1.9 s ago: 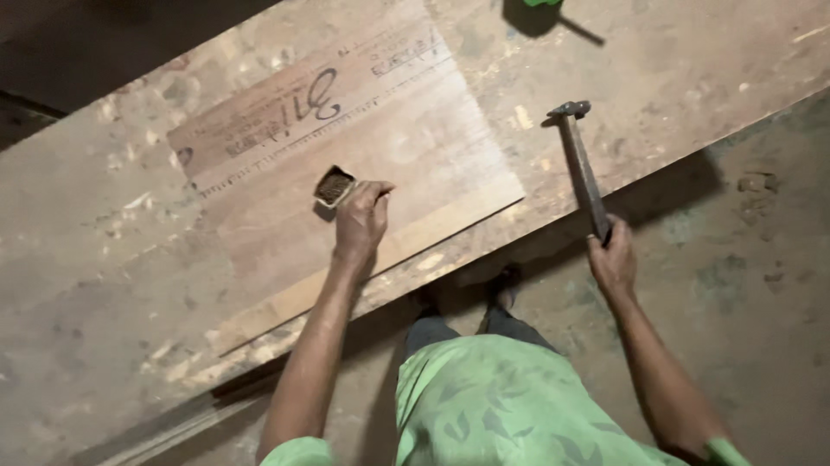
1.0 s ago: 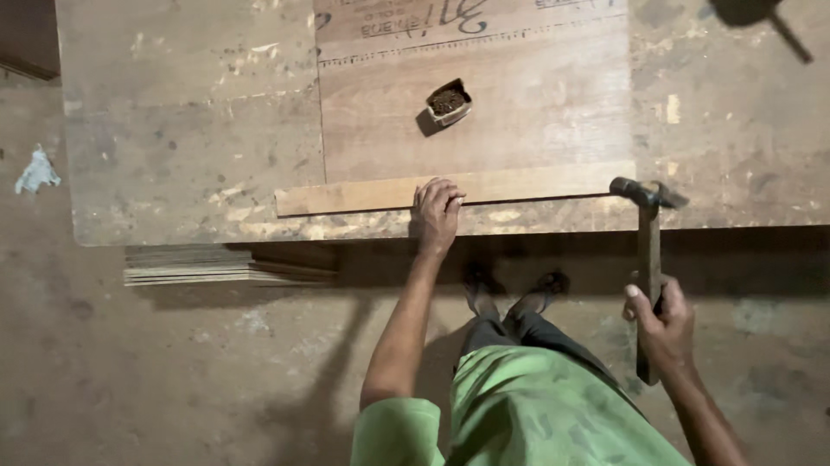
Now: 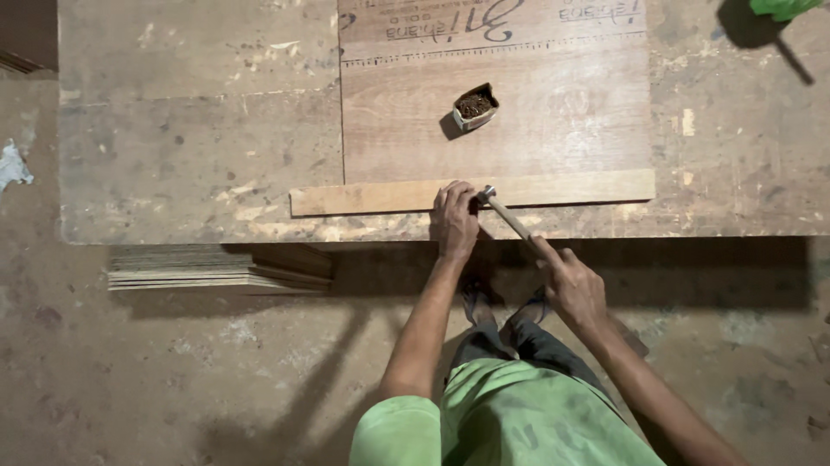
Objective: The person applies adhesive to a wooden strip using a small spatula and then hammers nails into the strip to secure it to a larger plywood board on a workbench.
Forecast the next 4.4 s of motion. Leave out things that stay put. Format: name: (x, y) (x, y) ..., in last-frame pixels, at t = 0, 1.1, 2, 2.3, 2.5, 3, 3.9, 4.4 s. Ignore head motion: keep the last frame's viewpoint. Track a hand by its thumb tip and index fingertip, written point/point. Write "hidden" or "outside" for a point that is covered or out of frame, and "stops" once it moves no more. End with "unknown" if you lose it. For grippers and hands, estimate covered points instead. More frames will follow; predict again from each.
hammer with wooden handle: (514, 225) (529, 227) (571, 263) (523, 223) (513, 227) (527, 223) (693, 204) (671, 203)
left hand: (476, 200)/(474, 194) (459, 207)/(469, 180) (463, 204)/(469, 181) (463, 206)/(469, 179) (463, 208)/(470, 179) (466, 204)/(470, 178) (477, 92)/(480, 85) (485, 94)/(488, 88)
right hand: (543, 270)/(540, 236) (557, 284)/(559, 248) (563, 276)/(567, 260) (553, 275)/(555, 251) (549, 278)/(545, 251) (560, 278)/(555, 242) (689, 262)/(714, 229) (673, 247)/(698, 223)

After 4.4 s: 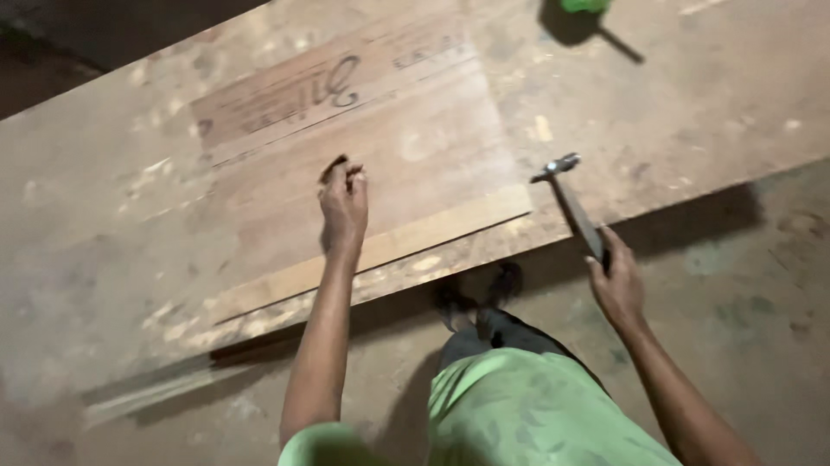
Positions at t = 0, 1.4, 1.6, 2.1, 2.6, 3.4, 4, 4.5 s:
hammer with wooden handle: (578, 215) (585, 219) (602, 243) (600, 256) (601, 247) (592, 255) (596, 259) (598, 250)
small nail: hidden hidden hidden hidden hidden hidden (414, 194) (508, 196)
left hand: (360, 177)/(362, 168) (472, 198)/(478, 181) (489, 198)/(492, 192) (498, 203)/(503, 200) (461, 184)/(462, 183) (336, 174)/(335, 168) (410, 201)/(417, 198) (509, 199)/(508, 195)
right hand: (592, 258)/(608, 228) (591, 271)/(612, 243) (598, 280)/(615, 252) (596, 287)/(607, 265) (601, 278)/(613, 256) (594, 289)/(607, 268) (595, 294)/(604, 275) (594, 288)/(602, 266)

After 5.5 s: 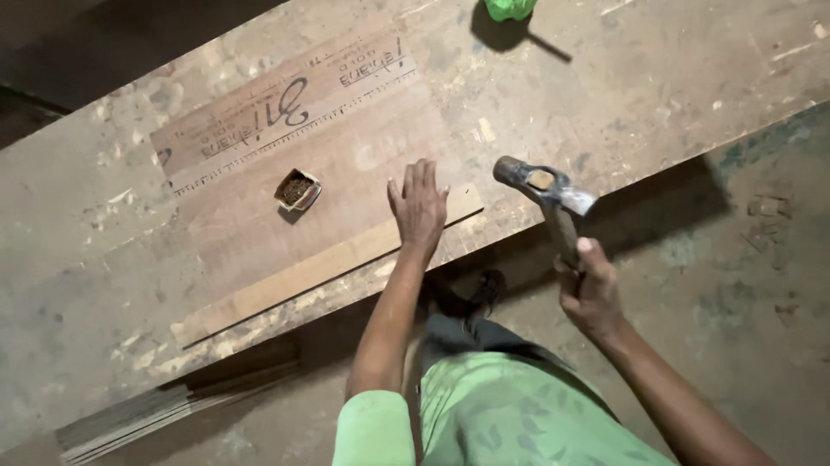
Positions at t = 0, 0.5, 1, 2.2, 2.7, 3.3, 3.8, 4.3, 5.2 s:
hammer with wooden handle: (558, 223) (516, 220) (511, 227) (542, 200) (545, 210) (524, 244) (339, 335) (258, 370) (221, 376)
small nail: hidden hidden hidden hidden hidden (240, 278) (231, 317) (228, 324) (234, 324)
left hand: (448, 192)/(433, 166) (447, 194)/(431, 167) (446, 194)/(430, 168) (314, 191)/(312, 180) (304, 188)/(299, 182) (225, 268)/(223, 269) (222, 322)/(222, 317) (220, 333)/(218, 329) (219, 330)/(209, 324)
right hand: (556, 267)/(557, 232) (542, 266)/(537, 231) (550, 274)/(537, 234) (539, 259)/(562, 224) (535, 261)/(562, 228) (508, 291)/(519, 276) (352, 388)/(365, 368) (289, 411)/(277, 377) (260, 408)/(238, 392)

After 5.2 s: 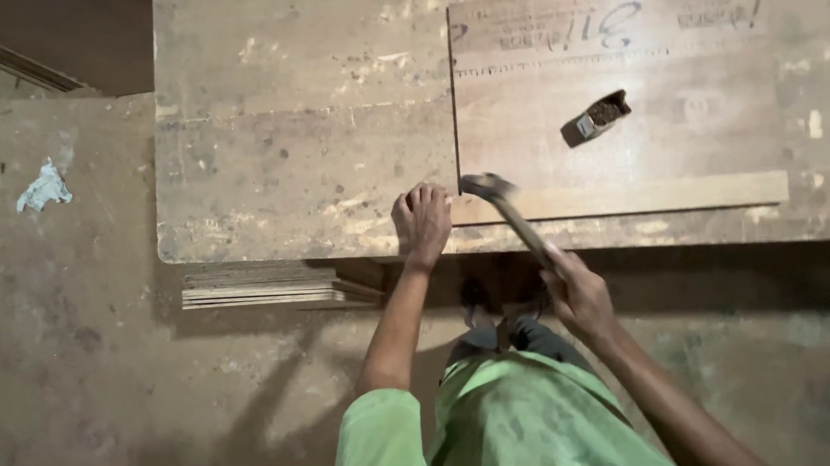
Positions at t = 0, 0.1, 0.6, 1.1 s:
hammer with wooden handle: (521, 228) (554, 230) (514, 224) (512, 230)

